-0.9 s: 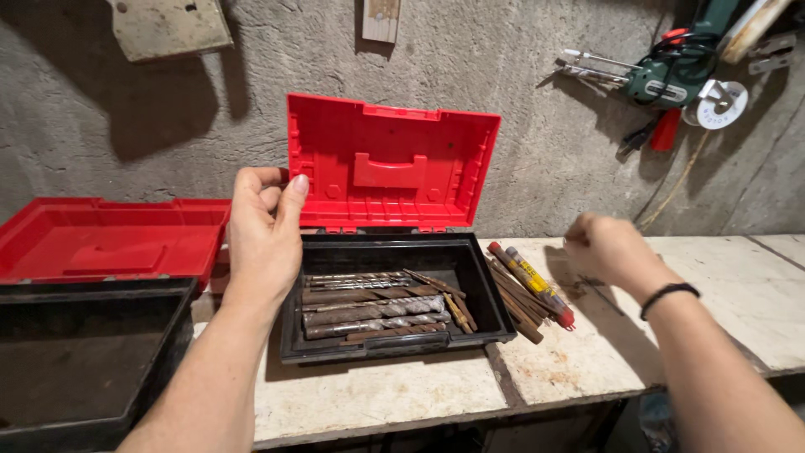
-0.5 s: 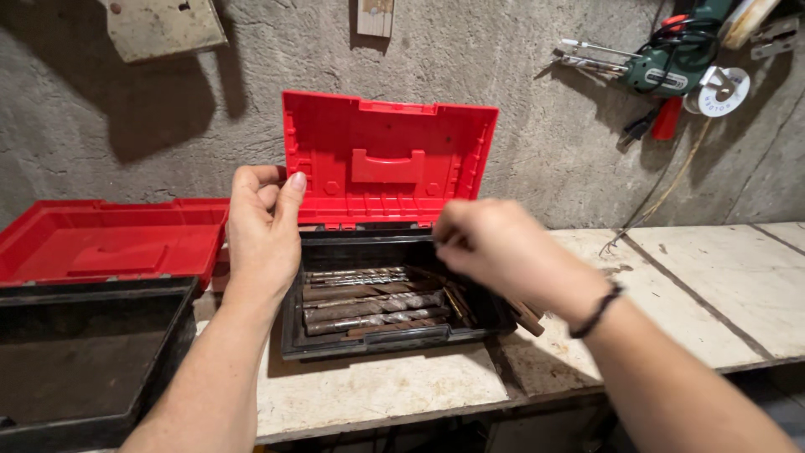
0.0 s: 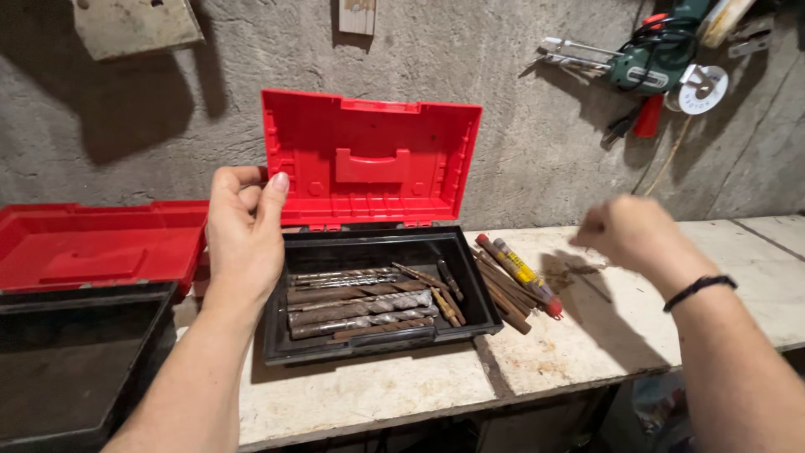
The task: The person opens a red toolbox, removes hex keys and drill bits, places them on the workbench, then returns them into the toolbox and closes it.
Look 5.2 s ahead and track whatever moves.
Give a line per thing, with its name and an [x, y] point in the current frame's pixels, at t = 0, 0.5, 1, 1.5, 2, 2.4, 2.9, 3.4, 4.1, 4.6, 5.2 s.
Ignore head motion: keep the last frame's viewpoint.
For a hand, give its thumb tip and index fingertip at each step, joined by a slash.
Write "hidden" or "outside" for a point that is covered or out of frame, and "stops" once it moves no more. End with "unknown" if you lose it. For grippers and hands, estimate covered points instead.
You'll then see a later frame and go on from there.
red and black toolbox with drill bits: [375, 235] [376, 234] [377, 228] [379, 225] [387, 228] [382, 232] [382, 227] [385, 238] [384, 272] [403, 269] [392, 316]
thin small drill bit: [595, 288] [583, 264] hidden hidden hidden hidden hidden hidden hidden hidden hidden
left hand: [280, 178]/[268, 176] [278, 176]/[266, 175] [277, 175]/[267, 169] [279, 173]/[268, 169] [285, 174]/[273, 160] [279, 176]/[269, 147] [273, 170]/[260, 147] [225, 166]/[282, 160] [293, 249]/[270, 231] [328, 241]/[274, 196] [318, 336]/[276, 255]
right hand: [572, 242]/[585, 234] [577, 259]/[585, 256] [375, 290]/[379, 278] [359, 279]/[357, 269] [474, 213]/[482, 192] [488, 210]/[482, 192] [487, 203]/[462, 183] [530, 195]/[455, 187] [472, 228]/[452, 201] [493, 217]/[464, 188] [464, 265]/[431, 246]

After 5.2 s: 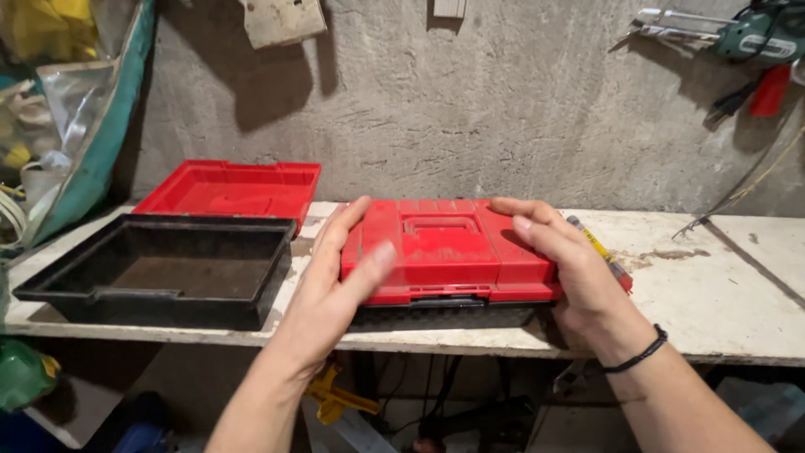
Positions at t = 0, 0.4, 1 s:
left hand: [387, 260]/[361, 200] [392, 335]/[370, 239] [392, 328]/[356, 225]
right hand: [521, 224]/[494, 209] [514, 243]/[486, 217] [499, 334]/[513, 217]

